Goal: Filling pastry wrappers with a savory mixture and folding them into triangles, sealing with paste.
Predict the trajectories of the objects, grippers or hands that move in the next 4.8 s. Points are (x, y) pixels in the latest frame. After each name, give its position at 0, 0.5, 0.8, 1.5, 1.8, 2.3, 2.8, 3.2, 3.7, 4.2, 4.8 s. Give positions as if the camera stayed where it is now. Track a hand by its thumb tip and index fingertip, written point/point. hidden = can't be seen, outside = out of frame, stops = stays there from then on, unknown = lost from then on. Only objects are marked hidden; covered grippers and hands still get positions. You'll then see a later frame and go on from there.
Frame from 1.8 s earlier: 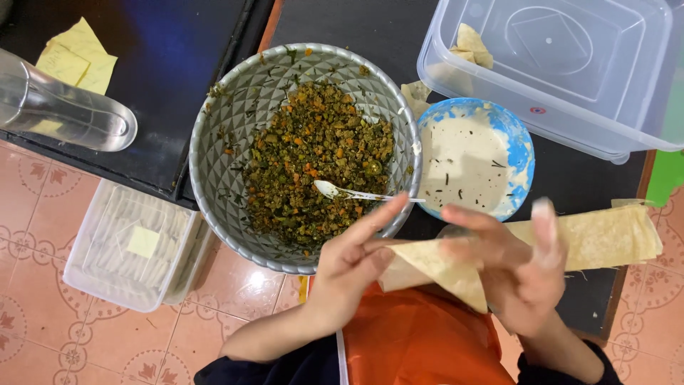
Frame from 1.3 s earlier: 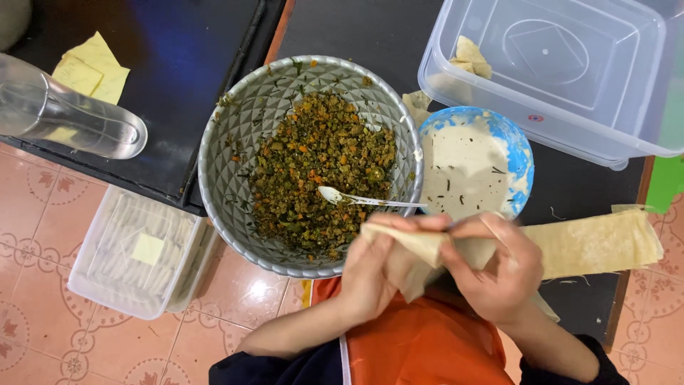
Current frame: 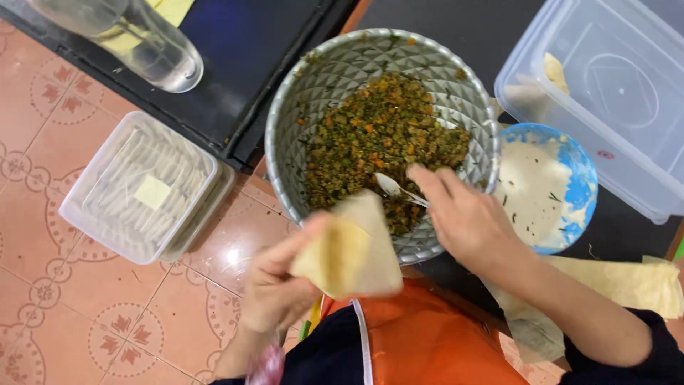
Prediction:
white plastic spoon: (406, 194) (400, 177) (369, 193) (375, 181) (413, 162) (417, 177) (423, 170) stops
thin pastry wrapper: (347, 251) (277, 171) (280, 172) (282, 171) (314, 172) (370, 185) (393, 200) (394, 204) (384, 190) (379, 246) (450, 204)
left hand: (322, 288)/(320, 227) (273, 208)/(249, 169) (275, 206)/(257, 168) (277, 205)/(259, 167) (317, 211)/(293, 165) (367, 218)/(347, 168) (388, 241)/(379, 187) (388, 242)/(374, 192) (377, 212)/(382, 164) (377, 189)/(387, 152) (401, 224)/(408, 205)
right hand: (442, 208)/(417, 164) (437, 165)/(412, 171) (393, 173)/(365, 173) (390, 176)/(383, 166) (440, 157)/(446, 144) (457, 218)/(455, 196) (418, 201)/(425, 181) (445, 204)/(441, 179) (435, 233)/(427, 190) (423, 255)/(384, 257) (442, 224)/(444, 196)

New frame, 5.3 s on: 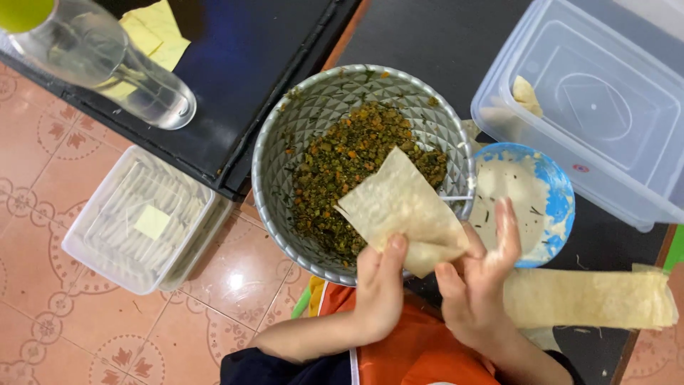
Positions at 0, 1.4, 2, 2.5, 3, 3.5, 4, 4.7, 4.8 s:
thin pastry wrapper: (406, 214) (437, 258) (451, 241) (472, 280) (458, 256) (477, 260) (467, 257) (473, 265) (481, 259)
left hand: (397, 239)/(416, 246) (439, 291)/(432, 265) (446, 272)/(451, 242) (452, 308)/(464, 274) (469, 276)/(476, 220) (471, 255)/(472, 195) (479, 272)/(487, 244) (498, 280)/(498, 266) (494, 269)/(496, 256)
right hand: (447, 261)/(505, 204) (479, 263)/(513, 222) (531, 255)/(497, 245) (541, 257)/(493, 258) (462, 284)/(452, 275) (486, 282)/(511, 251) (522, 268)/(507, 258) (494, 287)/(515, 248) (505, 283)/(531, 239)

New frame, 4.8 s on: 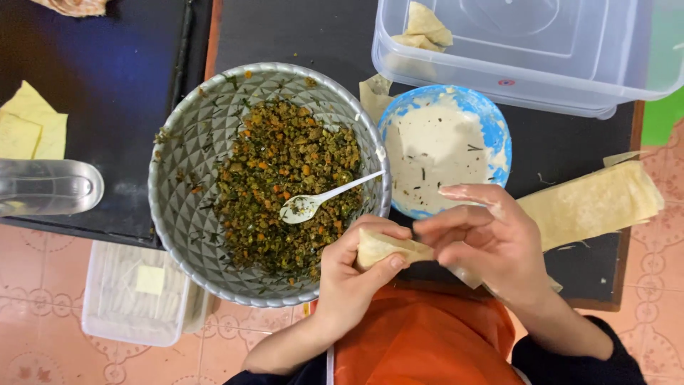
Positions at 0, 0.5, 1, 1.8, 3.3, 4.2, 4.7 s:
thin pastry wrapper: (387, 249) (466, 16) (420, 7) (411, 18) stops
thin pastry wrapper: (566, 212) (566, 212) (566, 212) (566, 212) (478, 316) (473, 288) (410, 305)
left hand: (403, 256)/(405, 238) (382, 284)/(395, 250) (422, 263)/(425, 241) (417, 252)/(422, 232) (419, 306)/(458, 284) (401, 313)/(405, 265) (346, 328)/(345, 260)
right hand: (428, 259)/(441, 203) (511, 10)/outside outside (406, 8)/outside (517, 285)/(585, 277) (438, 304)/(499, 218) (433, 277)/(460, 210)

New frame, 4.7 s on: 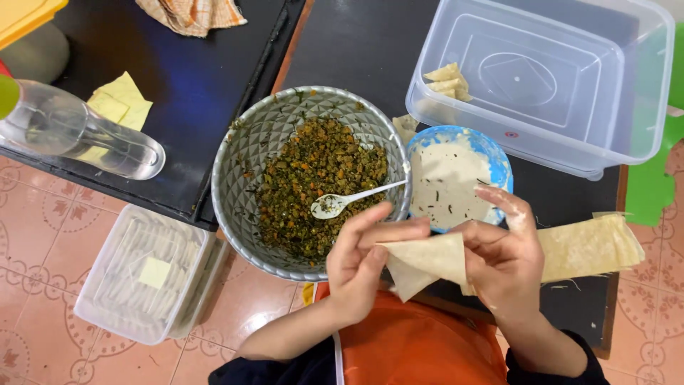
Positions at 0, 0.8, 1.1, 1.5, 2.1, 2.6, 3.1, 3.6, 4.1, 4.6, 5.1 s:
white plastic spoon: (351, 198) (351, 198) (351, 198) (344, 199) (319, 196) (327, 225) (336, 207) (329, 221) (359, 192) (318, 172) (318, 172)
thin pastry wrapper: (427, 260) (385, 241) (396, 269) (269, 250) (228, 222) (230, 223) (291, 219) (237, 238) (281, 221) (313, 223) (308, 222)
left hand: (380, 255)/(385, 207) (357, 223)/(367, 199) (375, 280)/(388, 239) (256, 286)/(258, 232) (227, 248)/(206, 222) (228, 250)/(209, 224) (283, 249)/(264, 212) (233, 268)/(201, 241) (282, 245)/(257, 211) (302, 255)/(292, 218) (303, 239)/(311, 203)
right hand: (447, 248)/(473, 196) (432, 262)/(467, 231) (417, 246)/(434, 205) (360, 196)/(331, 164) (323, 183)/(305, 178) (323, 218)/(314, 198) (333, 212)/(329, 203) (329, 211)/(313, 195) (346, 190)/(348, 172) (327, 223)/(316, 170) (337, 241)/(325, 230)

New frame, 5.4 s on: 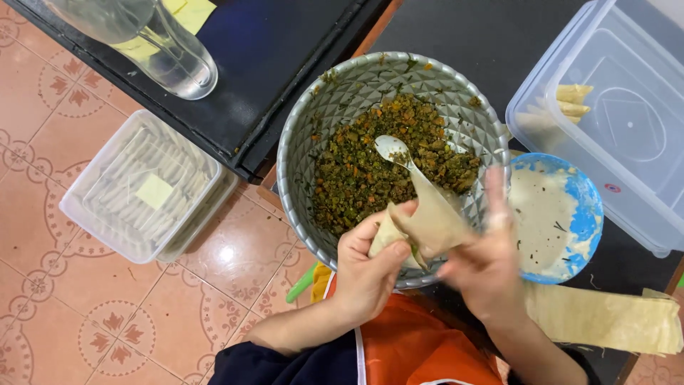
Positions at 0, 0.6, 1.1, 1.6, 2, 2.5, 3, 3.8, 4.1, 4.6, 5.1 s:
thin pastry wrapper: (419, 225) (429, 276) (437, 235) (420, 222) (423, 228) (391, 184) (402, 233) (408, 236) (401, 243) (405, 248) (409, 246)
left hand: (406, 243)/(405, 209) (424, 259)/(422, 185) (427, 234)/(439, 245) (403, 234)/(416, 212) (410, 244)/(436, 187) (361, 189)/(389, 179) (414, 263)/(424, 239) (404, 262)/(409, 262) (414, 267)/(419, 237) (421, 274)/(424, 238) (427, 300)/(431, 276)
right hand: (441, 271)/(499, 176) (463, 287)/(514, 229) (427, 298)/(430, 302) (501, 262)/(570, 200) (448, 254)/(486, 179) (434, 246)/(441, 180) (451, 251)/(516, 186) (409, 268)/(407, 262) (420, 256)/(419, 254) (440, 253)/(446, 234) (437, 314)/(431, 259)

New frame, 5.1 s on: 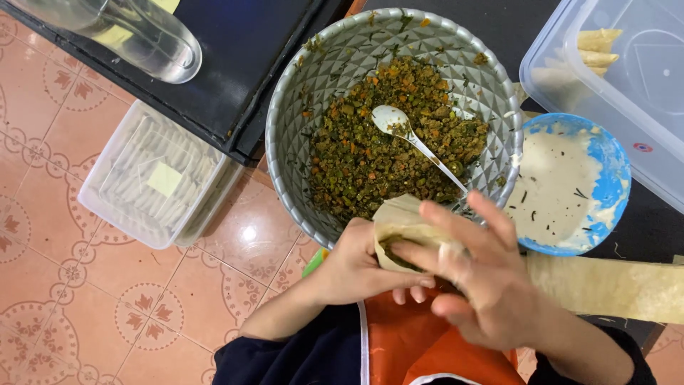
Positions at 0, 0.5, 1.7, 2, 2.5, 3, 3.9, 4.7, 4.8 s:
white plastic spoon: (415, 139) (415, 139) (411, 135) (411, 132) (369, 191) (463, 180) (456, 222) (430, 229) (430, 229)
thin pastry wrapper: (406, 232) (390, 215) (279, 189) (269, 197) (269, 191) (350, 188) (379, 193) stops
left hand: (428, 289)/(433, 262) (381, 235)/(396, 228) (305, 217)/(302, 168) (290, 221)/(292, 173) (290, 217)/(289, 170) (366, 223)/(369, 195) (392, 232)/(398, 201) (396, 234)/(412, 204) (393, 223)/(415, 204)
right hand: (435, 306)/(427, 249) (407, 252)/(441, 176) (436, 153)/(417, 98) (426, 113)/(428, 145) (392, 189)/(371, 155) (490, 183)/(508, 157) (494, 232)/(494, 220) (460, 230)/(447, 220) (440, 226)/(453, 195)

